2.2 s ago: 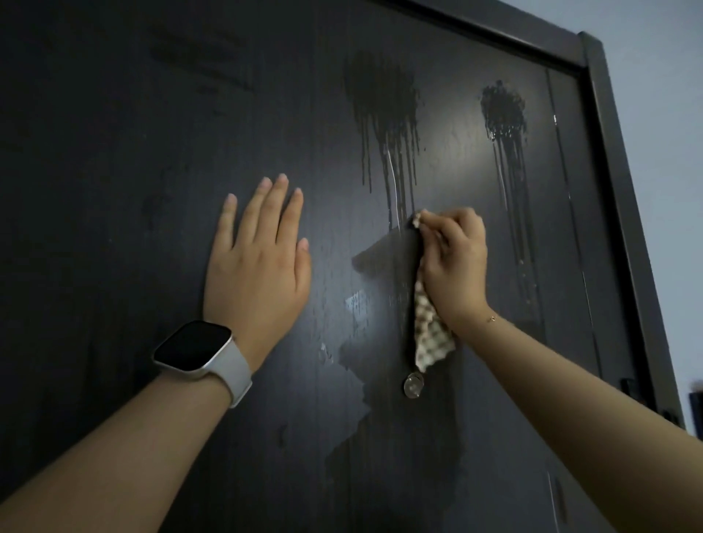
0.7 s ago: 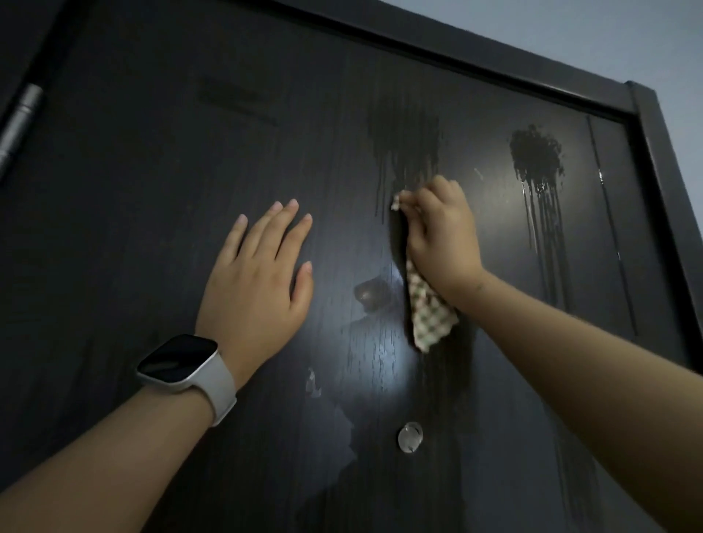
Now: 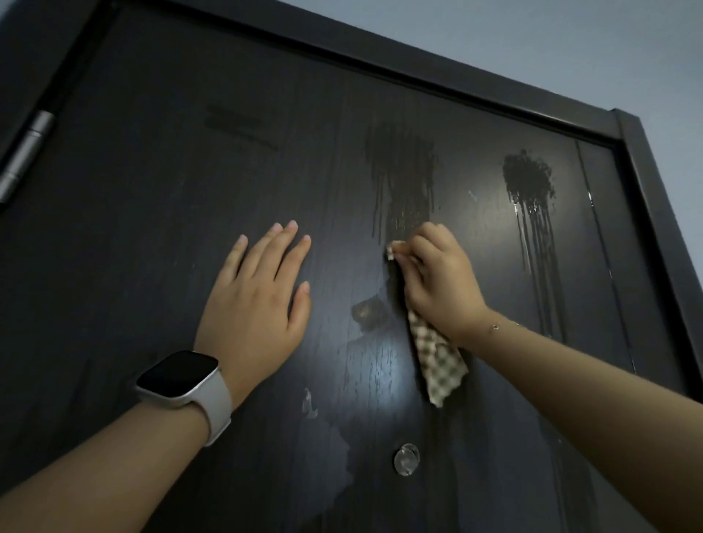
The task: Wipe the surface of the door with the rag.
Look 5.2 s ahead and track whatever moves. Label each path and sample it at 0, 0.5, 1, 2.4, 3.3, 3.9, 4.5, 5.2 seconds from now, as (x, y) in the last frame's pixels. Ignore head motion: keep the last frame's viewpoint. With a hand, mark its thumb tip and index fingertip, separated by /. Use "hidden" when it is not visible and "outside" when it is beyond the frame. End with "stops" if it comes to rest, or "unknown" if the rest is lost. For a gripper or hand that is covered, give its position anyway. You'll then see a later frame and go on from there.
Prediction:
checkered rag: (437, 357) (391, 436) (302, 341) (378, 157) (391, 129) (310, 161) (282, 198) outside
left hand: (301, 281)/(299, 240) (295, 278)/(299, 236) (223, 185)/(221, 152) (219, 189)/(221, 155) (221, 189)/(222, 156) (221, 188)/(222, 151) (171, 241)/(179, 195) (186, 371)/(196, 310)
right hand: (404, 252)/(407, 263) (342, 308)/(337, 310) (291, 226)/(285, 221) (382, 139)/(386, 108) (403, 114)/(411, 94) (316, 176)/(318, 139) (309, 218)/(275, 176) outside

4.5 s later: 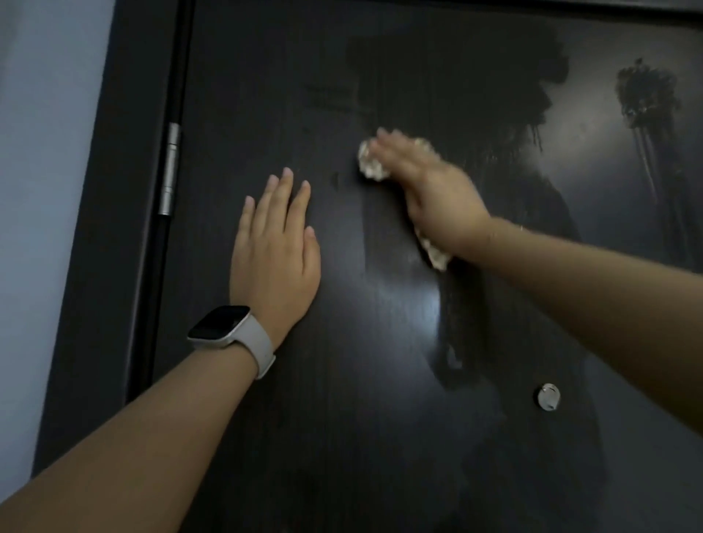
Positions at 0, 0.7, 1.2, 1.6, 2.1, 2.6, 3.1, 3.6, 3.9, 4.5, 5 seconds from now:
checkered rag: (387, 167) (409, 532) (468, 499) (413, 439) outside outside outside outside outside (698, 269) (671, 195)
left hand: (305, 227)/(299, 182) (344, 338)/(340, 286) (343, 336)/(340, 286) (294, 424)/(295, 368) (292, 431)/(294, 374) (291, 432)/(295, 375) (309, 473)/(319, 416) outside outside/(651, 526) (702, 255)/(676, 220) outside/(646, 207)
right hand: (417, 183)/(377, 145) outside/(378, 516) (488, 510)/(455, 458) (442, 467)/(402, 404) outside outside outside outside outside outside outside

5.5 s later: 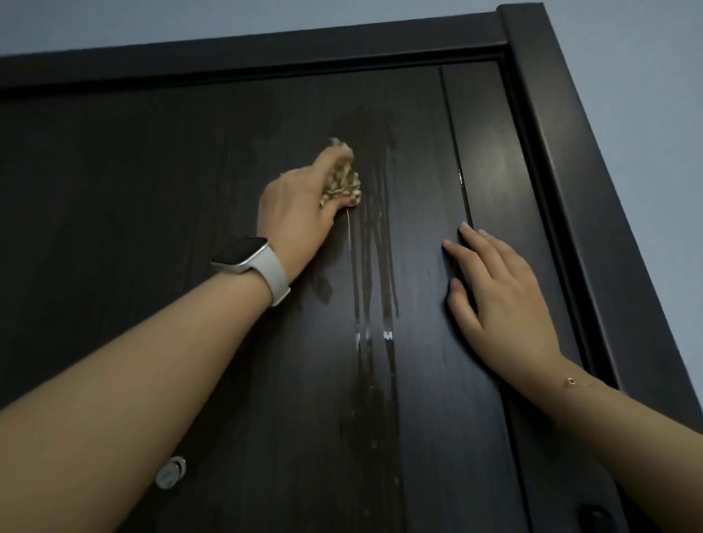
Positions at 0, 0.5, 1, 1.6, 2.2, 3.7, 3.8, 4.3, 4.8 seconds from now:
checkered rag: (341, 181) (339, 190) (343, 216) (341, 173) (348, 215) (350, 160) (328, 127) (358, 120) (439, 165)
left hand: (352, 196)/(351, 160) (351, 191)/(342, 184) (356, 223)/(353, 213) (348, 170)/(345, 166) (349, 223)/(345, 223) (349, 166)/(348, 165) (329, 121)/(325, 123) (362, 119)/(364, 115) (433, 180)/(441, 168)
right hand: (456, 279)/(452, 243) (455, 280)/(451, 243) (454, 280)/(451, 243) (454, 281)/(451, 244) (454, 283)/(451, 246) (502, 181)/(482, 163) (517, 180)/(501, 156) (523, 189)/(506, 158) (529, 176)/(513, 147)

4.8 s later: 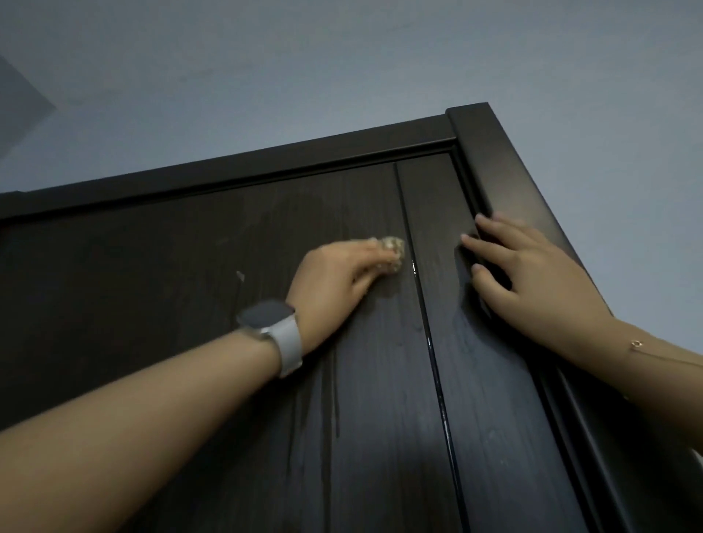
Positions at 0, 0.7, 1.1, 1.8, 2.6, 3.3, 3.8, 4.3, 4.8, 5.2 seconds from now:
checkered rag: (388, 254) (430, 225) (438, 188) (474, 209) (464, 255) (494, 438) (463, 442) (470, 432) (423, 348) outside
left hand: (382, 269)/(392, 257) (428, 239)/(437, 226) (439, 197)/(439, 184) (477, 216)/(478, 203) (461, 262)/(466, 243) (477, 458)/(501, 447) (447, 467)/(470, 441) (453, 460)/(468, 427) (414, 356)/(422, 333) outside
right hand: (478, 261)/(465, 231) (510, 253)/(500, 210) (509, 248)/(499, 207) (525, 262)/(511, 226) (590, 447)/(569, 369) (581, 451)/(568, 369) (586, 452)/(569, 373) (586, 451)/(573, 371) (556, 527)/(536, 435) outside/(506, 464)

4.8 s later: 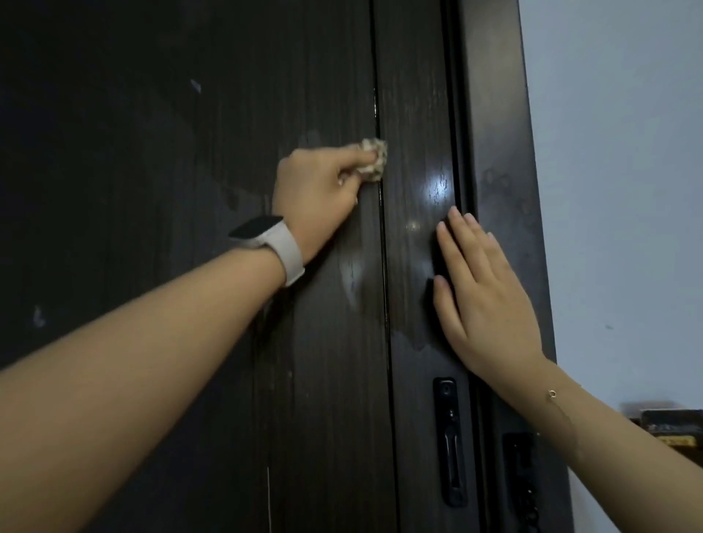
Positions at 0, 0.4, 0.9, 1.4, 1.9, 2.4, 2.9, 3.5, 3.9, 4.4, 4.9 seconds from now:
checkered rag: (370, 160) (375, 325) (325, 145) (297, 198) (298, 414) (309, 325) (357, 316) (414, 344) (425, 451) (424, 342) (470, 379)
left hand: (362, 167)/(371, 147) (359, 337)/(384, 323) (316, 157)/(331, 142) (289, 215)/(301, 196) (280, 427)/(305, 413) (290, 345)/(308, 324) (340, 338)/(357, 309) (395, 367)/(412, 338) (410, 473)/(431, 445) (411, 361)/(416, 331) (449, 396)/(479, 380)
right hand: (439, 274)/(443, 225) (428, 288)/(419, 244) (410, 308)/(402, 259) (409, 309)/(402, 260) (376, 352)/(377, 305) (396, 392)/(393, 348) (494, 409)/(479, 356) (509, 412)/(497, 356) (507, 410)/(493, 357) (520, 410)/(509, 357) (530, 412)/(521, 354)

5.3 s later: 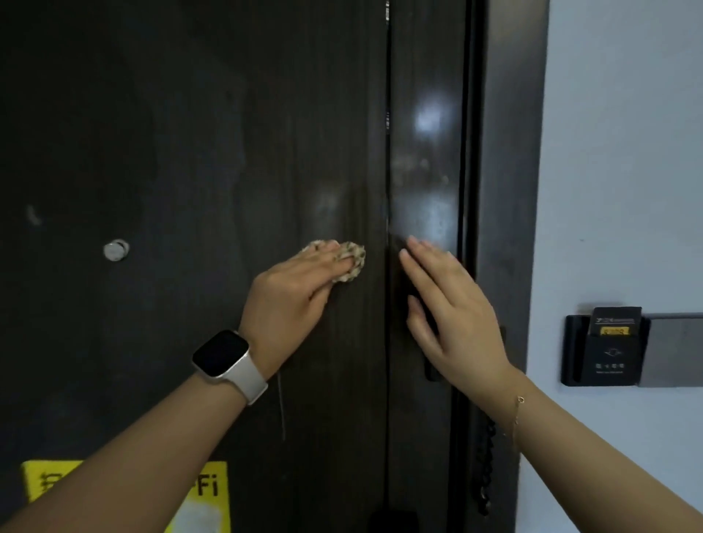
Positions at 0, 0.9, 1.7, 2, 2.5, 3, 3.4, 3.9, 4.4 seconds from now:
checkered rag: (344, 259) (208, 125) (186, 61) outside (241, 119) (256, 60) (235, 273) (228, 330) (277, 428)
left hand: (331, 277)/(350, 253) (199, 138)/(212, 129) (179, 82)/(191, 58) (158, 18)/outside (226, 136)/(245, 112) (241, 86)/(256, 57) (221, 285)/(234, 270) (213, 338)/(229, 328) (265, 431)/(285, 422)
right hand: (411, 294)/(406, 249) (301, 271)/(299, 229) (274, 130)/(277, 93) (275, 133)/(278, 92) (283, 123)/(291, 89) (308, 152)/(312, 125) (293, 327)/(293, 294) (305, 336)/(300, 304) (322, 447)/(333, 405)

